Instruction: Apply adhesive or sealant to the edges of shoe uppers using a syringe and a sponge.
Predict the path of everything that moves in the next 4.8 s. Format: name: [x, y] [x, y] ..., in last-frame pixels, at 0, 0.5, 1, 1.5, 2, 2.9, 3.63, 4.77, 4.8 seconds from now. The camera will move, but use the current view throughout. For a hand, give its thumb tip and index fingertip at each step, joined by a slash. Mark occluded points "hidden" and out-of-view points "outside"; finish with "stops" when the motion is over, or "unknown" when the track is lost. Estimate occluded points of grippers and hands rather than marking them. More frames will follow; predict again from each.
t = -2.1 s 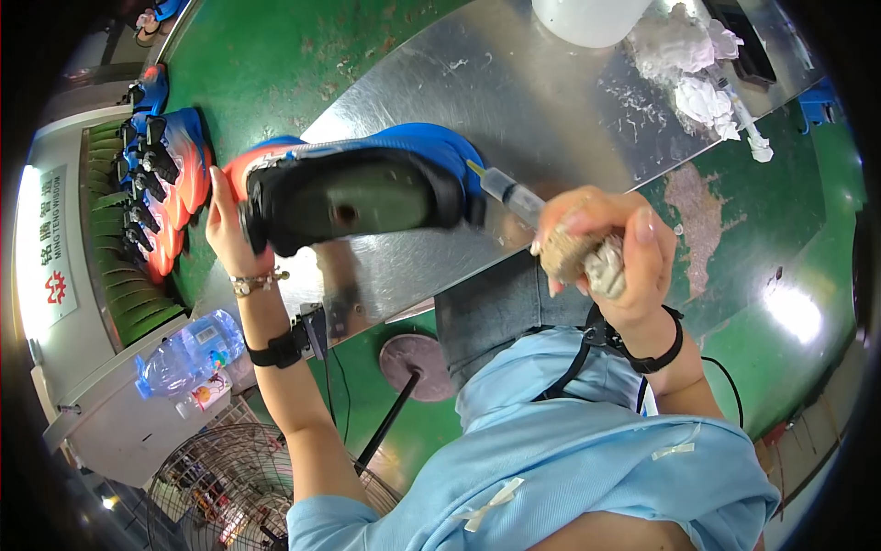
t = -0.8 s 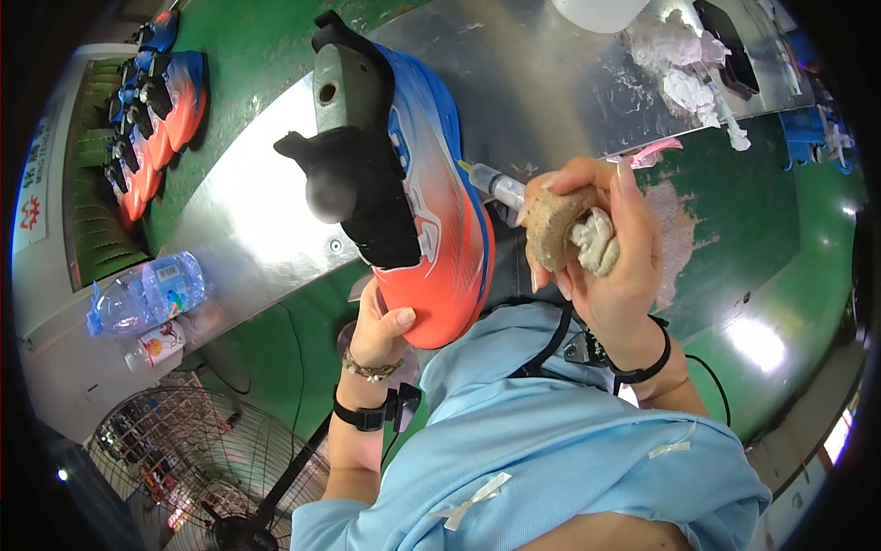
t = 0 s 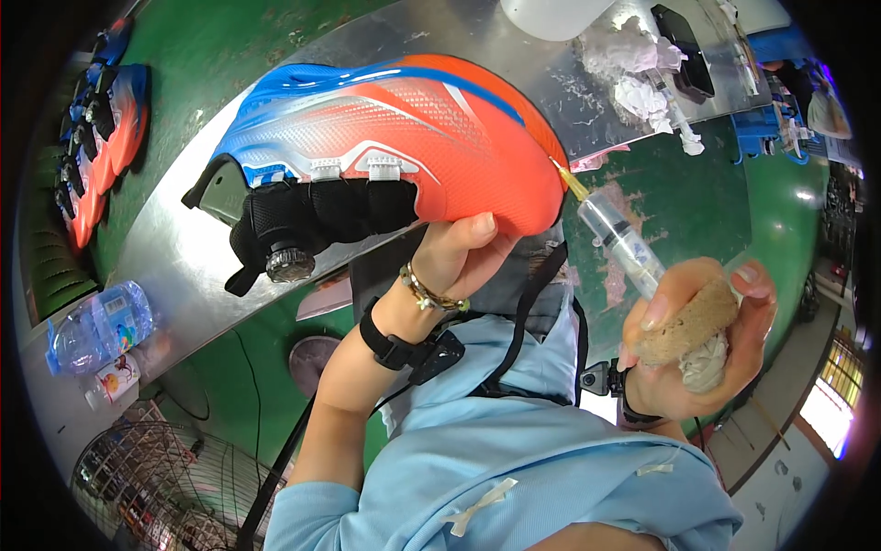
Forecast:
orange and blue shoe: [385, 154] [398, 125] [393, 83] [388, 67] [137, 87] stops
orange and blue shoe: hidden hidden hidden hidden outside outside outside [320, 125] [320, 122]
syringe with tan sponge: [650, 278] [643, 252] [610, 246] [625, 204] [664, 202] [603, 122] [604, 105] [633, 137] [635, 139]
left hand: [479, 220]/[503, 158] [495, 141]/[517, 100] [506, 79]/[525, 90] [501, 58]/[513, 65] [134, 134]/[143, 120] outside outside [294, 16]/[276, 38] [296, 13]/[284, 36]
right hand: [763, 321]/[741, 259] [754, 333]/[681, 277] [671, 342]/[617, 289] [649, 294]/[632, 239] [687, 201]/[673, 169] [612, 126]/[597, 110] [610, 138]/[596, 123] [677, 132]/[644, 106] [679, 134]/[646, 110]

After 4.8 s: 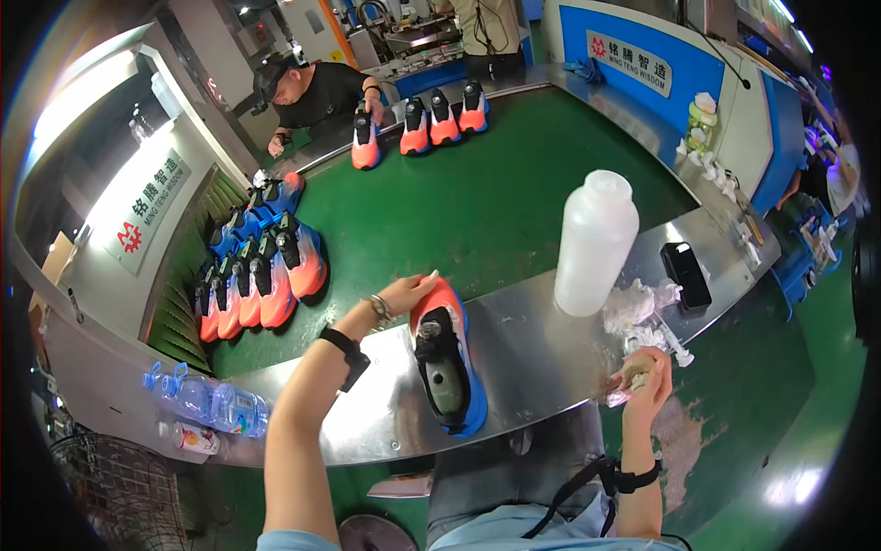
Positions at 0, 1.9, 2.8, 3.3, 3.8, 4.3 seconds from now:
orange and blue shoe: [446, 358] [413, 379] [391, 395] [394, 391] [397, 417] [426, 431]
syringe with tan sponge: [636, 371] [520, 408] [525, 436] [506, 416] [489, 414] [496, 430]
left hand: [439, 279]/[427, 287] [363, 360]/[353, 295] [308, 291]/[322, 301] [306, 340]/[321, 340] [327, 464]/[347, 465] [412, 500]/[426, 480]
right hand: [665, 358]/[645, 348] [593, 379]/[558, 405] [586, 405]/[549, 423] [559, 400]/[517, 409] [539, 390]/[494, 402] [549, 398]/[501, 419]

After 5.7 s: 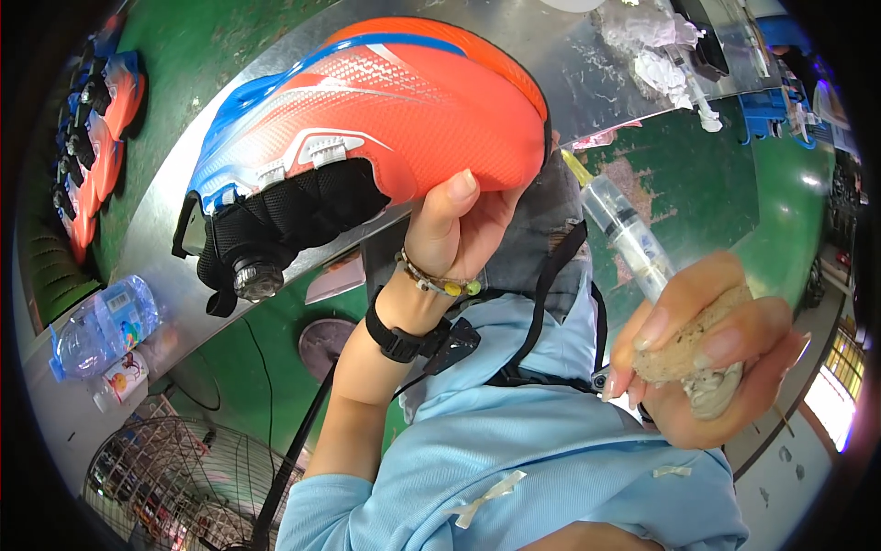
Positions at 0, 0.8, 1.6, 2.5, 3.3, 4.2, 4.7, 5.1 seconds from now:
orange and blue shoe: [369, 145] [366, 131] [329, 65] [306, 151] [335, 122] [338, 103] [338, 114] [337, 114]
syringe with tan sponge: [658, 287] [649, 240] [611, 256] [521, 74] [608, 104] [621, 76] [612, 49] [622, 38]
left hand: [451, 170]/[483, 110] [456, 141]/[479, 79] [408, 51]/[454, 53] [303, 222]/[402, 124] [389, 162]/[449, 109] [401, 143]/[455, 103] [376, 163]/[438, 114] [392, 163]/[437, 117]
right hand: [802, 344]/[715, 367] [799, 327]/[713, 314] [735, 372]/[621, 335] [473, 229]/outside [550, 162]/[514, 104] [534, 144]/[547, 105] [522, 131]/[536, 112] [566, 98]/[558, 77]

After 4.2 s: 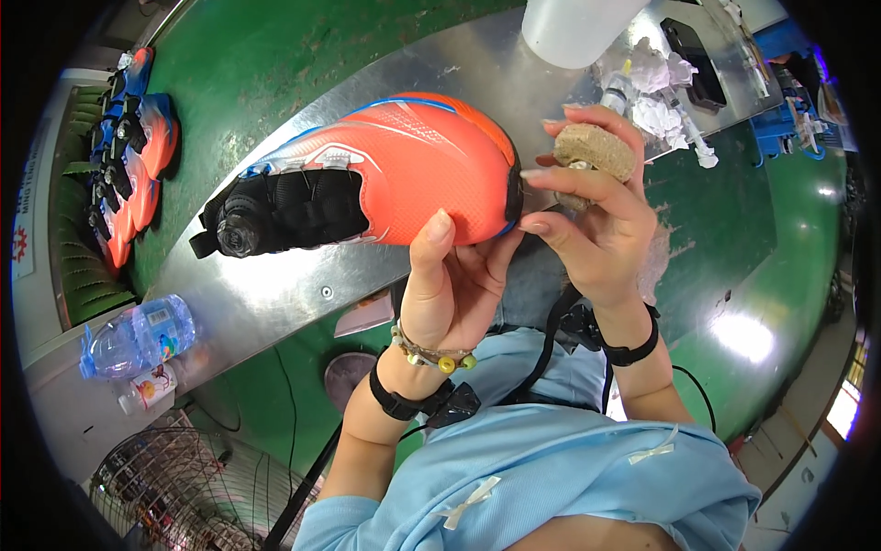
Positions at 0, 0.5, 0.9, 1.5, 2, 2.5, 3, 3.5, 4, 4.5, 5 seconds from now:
orange and blue shoe: [372, 176] [371, 185] [370, 186] [191, 113] [166, 139] stops
orange and blue shoe: hidden hidden hidden outside outside outside outside [343, 324] [332, 472] hidden [295, 183]
syringe with tan sponge: [597, 142] [586, 122] [592, 112] [655, 141] [669, 118] [640, 116] [644, 124] [647, 107] [741, 256] [759, 339] [716, 239]
left hand: [421, 210]/[466, 170] [402, 226]/[453, 180] [415, 225]/[452, 183] [170, 149]/[197, 134] [286, 9]/[302, 8] outside outside [304, 407]/[305, 378] [319, 328]/[191, 244] [460, 308]/[318, 47] [336, 343]/outside
right hand: [527, 207]/[535, 174] [513, 201]/[526, 182] [544, 174]/[544, 150] [677, 151]/[670, 110] [675, 143]/[674, 107] [634, 145]/[636, 109] [625, 139]/[637, 105] [662, 106]/[658, 85] [812, 283]/[752, 253] unknown

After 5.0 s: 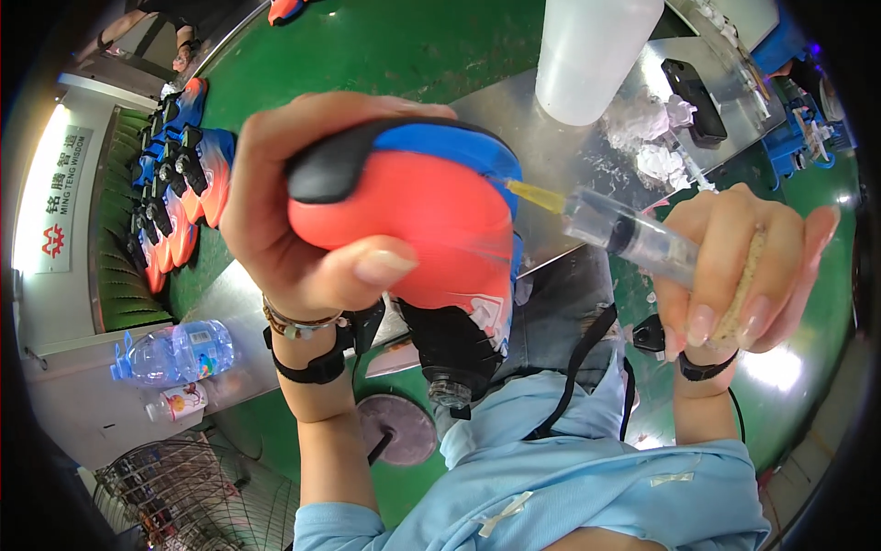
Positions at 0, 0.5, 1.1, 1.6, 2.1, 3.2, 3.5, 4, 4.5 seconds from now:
orange and blue shoe: [427, 234] [368, 218] [354, 238] [359, 247] [375, 258] [423, 295] [448, 261] [462, 234] [466, 214]
syringe with tan sponge: [674, 259] [557, 238] [566, 280] [558, 265] [527, 243] [560, 347] [624, 365] [638, 333] [623, 315]
left hand: [416, 308]/[358, 93] [196, 184]/[242, 98] [193, 161]/[226, 143] [228, 186]/[249, 176] [272, 316]/[282, 305] [451, 394]/[471, 348] [474, 327]/[504, 277] [495, 281]/[530, 233] [497, 249]/[536, 210]
right hand: [816, 205]/[749, 351] [671, 182]/[606, 288] [631, 233]/[593, 309] [613, 235]/[576, 297] [583, 204]/[526, 255] [644, 297]/[576, 363] [736, 345]/[646, 409] [751, 344]/[653, 384] [730, 365]/[628, 370]

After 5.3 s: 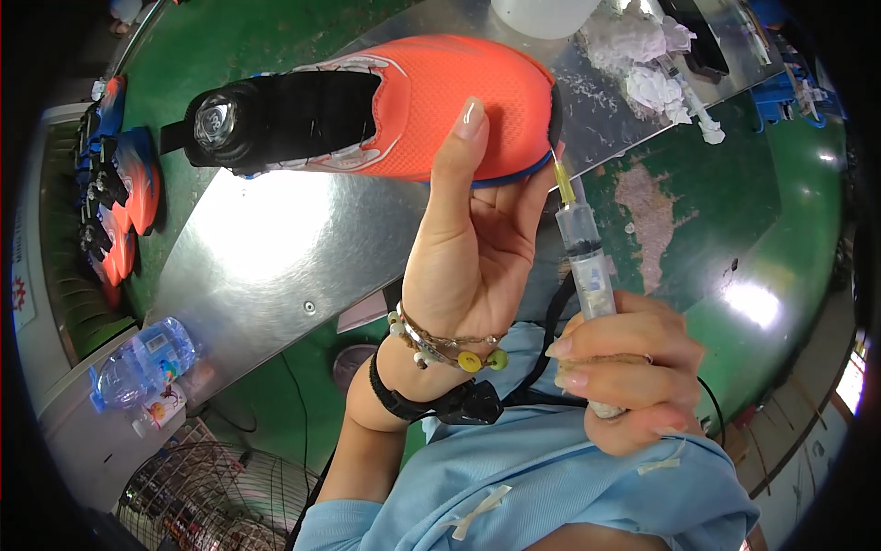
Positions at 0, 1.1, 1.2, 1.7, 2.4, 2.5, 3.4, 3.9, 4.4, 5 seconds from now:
orange and blue shoe: [379, 114] [365, 229] [364, 228] [363, 228] [378, 236] [379, 236] [387, 228] [378, 224] [375, 212] [380, 211]
syringe with tan sponge: [595, 296] [619, 227] [621, 226] [642, 203] [719, 169] [715, 172] [635, 297] [633, 333] [625, 363] [758, 360]
left hand: [467, 119]/[493, 113] [446, 352]/[497, 257] [446, 352]/[497, 256] [459, 356]/[495, 266] [476, 352]/[498, 277] [478, 351]/[500, 277] [498, 329]/[514, 264] [494, 317]/[505, 244] [484, 310]/[493, 227] [468, 299]/[485, 217]
right hand: [666, 444]/[575, 374] [577, 280]/[545, 293] [580, 278]/[548, 291] [622, 251]/[577, 284] [816, 226]/[740, 122] [829, 267]/[757, 155] [800, 354]/[693, 354] [789, 418]/[680, 397] [766, 456]/[634, 434] [806, 467]/[779, 427]

